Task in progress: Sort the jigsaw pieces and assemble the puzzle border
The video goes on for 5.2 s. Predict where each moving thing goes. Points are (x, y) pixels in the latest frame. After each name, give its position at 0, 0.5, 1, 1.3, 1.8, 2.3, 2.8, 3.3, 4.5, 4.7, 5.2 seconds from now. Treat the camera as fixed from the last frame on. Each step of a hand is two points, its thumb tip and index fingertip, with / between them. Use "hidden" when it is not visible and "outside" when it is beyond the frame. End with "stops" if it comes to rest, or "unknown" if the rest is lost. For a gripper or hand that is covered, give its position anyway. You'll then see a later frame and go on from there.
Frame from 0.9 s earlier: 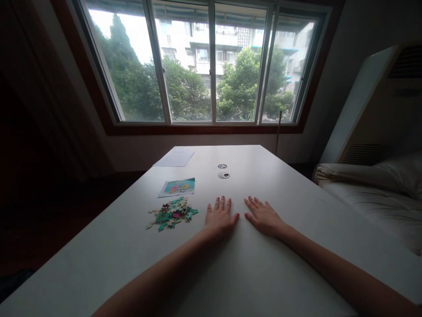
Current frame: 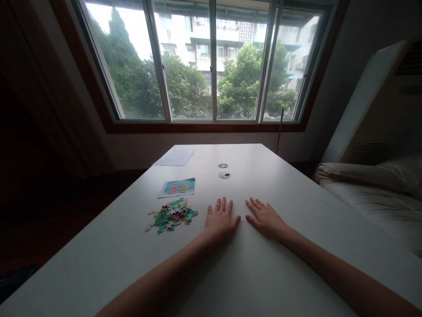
pile of jigsaw pieces: (172, 216) (172, 216) (172, 216) (172, 216) (172, 216) (172, 216) (172, 216) (165, 216) (221, 223) (231, 223) (233, 226)

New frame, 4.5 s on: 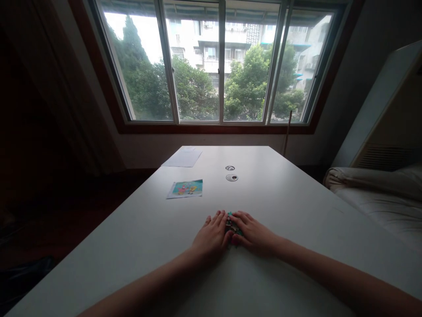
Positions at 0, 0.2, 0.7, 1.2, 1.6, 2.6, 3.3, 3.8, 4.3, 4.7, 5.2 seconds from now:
pile of jigsaw pieces: (232, 227) (242, 228) (245, 231) (245, 233) (241, 233) stops
colorful puzzle reference picture: (186, 188) (186, 188) (186, 188) (186, 188) (186, 188) (194, 191) (194, 192) (204, 196) stops
left hand: (231, 232)/(229, 215) (241, 233)/(238, 216) (241, 232)/(238, 217) (241, 232)/(240, 218) (236, 226)/(236, 217) (208, 207)/(201, 200) (209, 207)/(202, 201) (216, 214)/(213, 208) stops
right hand: (233, 238)/(228, 218) (243, 240)/(238, 219) (248, 231)/(241, 220) (248, 231)/(242, 217) (252, 233)/(243, 216) (255, 230)/(246, 219) (255, 228)/(247, 219) (253, 227)/(245, 218) (253, 223)/(245, 218) (255, 218)/(246, 216) (255, 220)/(248, 219)

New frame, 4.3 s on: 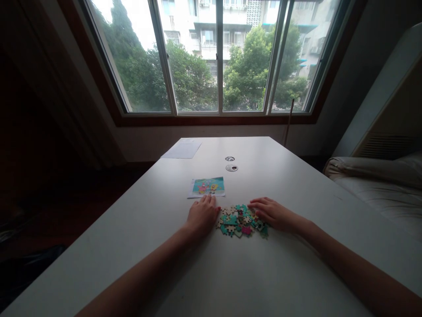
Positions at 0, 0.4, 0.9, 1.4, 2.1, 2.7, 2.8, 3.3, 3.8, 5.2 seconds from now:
colorful puzzle reference picture: (207, 187) (210, 179) stops
teal jigsaw piece: hidden hidden hidden hidden (247, 197) (242, 203) (242, 203) (247, 198) (255, 190) (231, 175)
left hand: (219, 207)/(216, 198) (219, 207)/(216, 198) (218, 207)/(218, 200) (222, 207)/(226, 207) (240, 199)/(241, 202) (240, 204)/(239, 209) (239, 204)/(239, 209) (238, 203)/(239, 208) (224, 200)/(224, 203) (219, 196)/(219, 189)
right hand: (256, 213)/(247, 208) (257, 208)/(248, 206) (257, 209)/(250, 209) (259, 207)/(254, 208) (249, 195)/(245, 192) (246, 208)/(242, 201) (245, 210)/(242, 200) (251, 204)/(249, 197) (258, 196)/(257, 189) (232, 175)/(233, 174)

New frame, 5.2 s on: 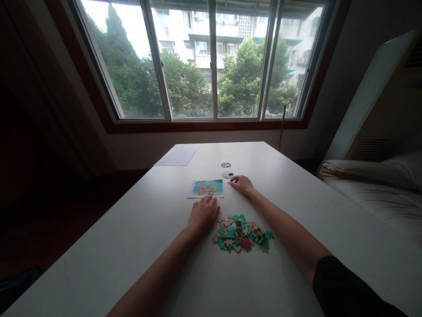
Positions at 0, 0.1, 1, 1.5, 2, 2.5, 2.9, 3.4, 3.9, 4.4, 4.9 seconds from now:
dark multicolored jigsaw piece: hidden hidden hidden hidden (242, 219) (240, 218) (241, 217) (240, 213) (256, 194) (256, 195) (238, 198)
left hand: (218, 207)/(217, 199) (217, 207)/(217, 199) (221, 209)/(224, 208) (243, 232)/(240, 227) (234, 224)/(238, 223) (238, 224)/(239, 225) (239, 218)/(238, 220) (238, 213)/(237, 216) (228, 209)/(227, 213) (224, 210)/(225, 213) (222, 208)/(222, 212)
right hand: (230, 183)/(231, 182) (230, 182)/(231, 181) (240, 220)/(237, 217) (244, 219)/(242, 219) (245, 221)/(247, 219) (244, 219)/(243, 220) (244, 217)/(239, 214) (246, 216)/(244, 214) (263, 198)/(260, 197) (263, 198)/(260, 196) (242, 198)/(242, 198)

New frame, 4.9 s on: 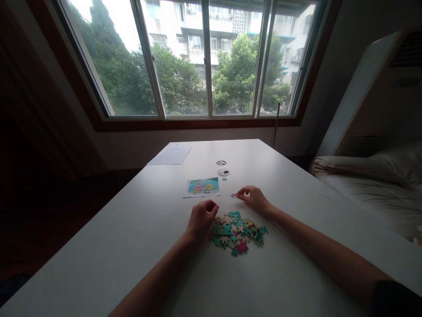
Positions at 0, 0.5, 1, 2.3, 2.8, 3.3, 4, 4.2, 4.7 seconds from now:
pink jigsaw piece: (242, 247) (242, 247) (242, 247) (242, 247) (246, 248) (243, 237) (240, 223) (239, 219) (238, 215)
left hand: (217, 207)/(218, 211) (217, 208)/(218, 212) (216, 208)/(217, 213) (244, 257)/(244, 247) (244, 250)/(245, 250) (237, 251)/(239, 253) (234, 223)/(234, 223) (237, 223)/(236, 225) (237, 215)/(235, 220)
right hand: (238, 195)/(237, 196) (230, 197)/(229, 196) (231, 204)/(231, 204) (249, 253)/(250, 243) (250, 255)/(250, 246) (249, 255)/(250, 246) (241, 218)/(242, 221) (242, 217)/(241, 216) (244, 218)/(241, 216)

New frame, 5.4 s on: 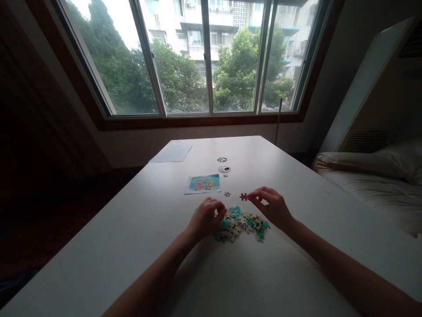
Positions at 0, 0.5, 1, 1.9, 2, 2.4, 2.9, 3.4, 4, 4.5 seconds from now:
pink jigsaw piece: (244, 196) (236, 192) stops
left hand: (225, 210)/(224, 215) (213, 206)/(212, 210) (214, 206)/(213, 210) (229, 223)/(233, 211) (231, 227)/(235, 216) (235, 229)/(235, 221) (233, 217)/(232, 220) (231, 215)/(232, 216) (233, 221)/(235, 221) (237, 218)/(236, 221)
right hand: (250, 198)/(249, 198) (238, 192)/(239, 193) (234, 192)/(234, 193) (249, 230)/(243, 217) (245, 230)/(240, 218) (240, 220)/(240, 219) (243, 217)/(239, 218) (242, 222)/(239, 220) (239, 215)/(239, 215) (238, 215)/(236, 214)

